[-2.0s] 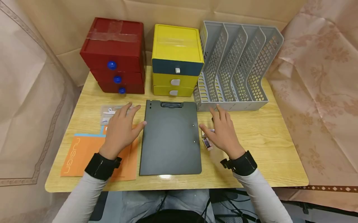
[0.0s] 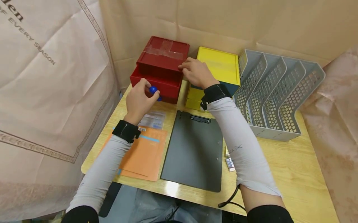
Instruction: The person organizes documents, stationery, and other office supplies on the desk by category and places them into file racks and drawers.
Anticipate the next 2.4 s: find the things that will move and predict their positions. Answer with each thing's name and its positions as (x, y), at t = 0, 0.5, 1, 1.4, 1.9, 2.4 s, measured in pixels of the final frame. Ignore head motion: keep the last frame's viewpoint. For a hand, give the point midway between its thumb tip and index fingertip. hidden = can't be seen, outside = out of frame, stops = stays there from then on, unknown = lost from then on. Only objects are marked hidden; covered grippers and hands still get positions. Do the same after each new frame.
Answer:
clear plastic case: (155, 115) (155, 115) (156, 115) (147, 110) (121, 105) (123, 68)
left hand: (155, 89) (151, 99) (148, 109) (139, 109) (116, 101) (115, 63)

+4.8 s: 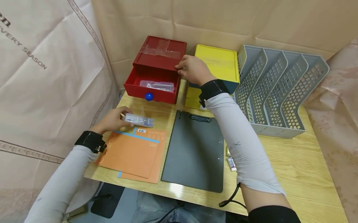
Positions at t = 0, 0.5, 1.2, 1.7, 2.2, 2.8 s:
clear plastic case with bluish contents: (139, 121) (123, 110) (143, 73) (157, 80) (158, 84) (158, 84)
left hand: (133, 120) (115, 110) (134, 71) (150, 79) (150, 80) (144, 97)

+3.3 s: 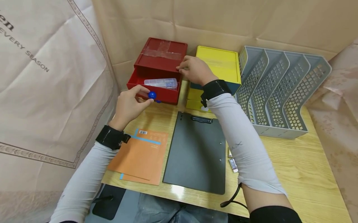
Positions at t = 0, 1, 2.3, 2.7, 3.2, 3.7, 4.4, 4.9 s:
red drawer with blue knob: (154, 88) (156, 79) (158, 75) stops
dark blue drawer with white handle: (232, 87) (232, 87) (232, 87) (232, 87) (232, 87) (214, 86) (215, 93) (213, 102)
left hand: (151, 96) (157, 81) (172, 98) (190, 87) (204, 73) (202, 74) stops
right hand: (179, 70) (178, 70) (181, 70) (204, 73) (220, 91) (213, 90) (214, 106) (211, 125)

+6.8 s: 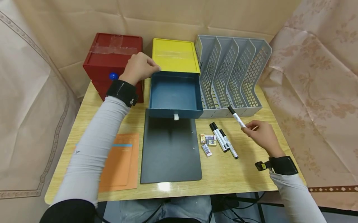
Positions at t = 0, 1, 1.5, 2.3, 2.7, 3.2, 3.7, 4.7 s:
white marker with black cap: (238, 118) (170, 97) (169, 106) hidden hidden hidden hidden hidden
white marker with black cap: (229, 144) (229, 144) (229, 144) (229, 144) (230, 143) (236, 138) (239, 97) (175, 107)
right hand: (243, 128) (180, 97) (178, 101) (232, 138) (236, 155) (244, 146) (248, 109) (188, 107)

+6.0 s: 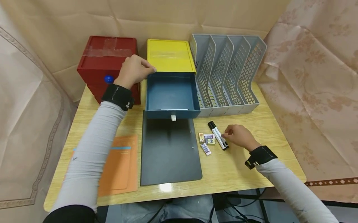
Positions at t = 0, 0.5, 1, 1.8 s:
white marker with black cap: (220, 134) (220, 134) (224, 130) (187, 85)
right hand: (224, 135) (223, 139) (229, 135) (198, 89)

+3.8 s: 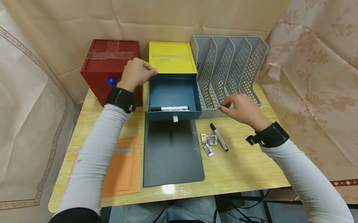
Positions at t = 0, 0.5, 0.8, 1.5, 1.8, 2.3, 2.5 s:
white marker with black cap: (219, 137) (219, 137) (218, 137) (225, 129) (232, 118) (218, 90) (201, 84)
right hand: (221, 109) (225, 140) (223, 145) (231, 137) (237, 127) (226, 99) (211, 93)

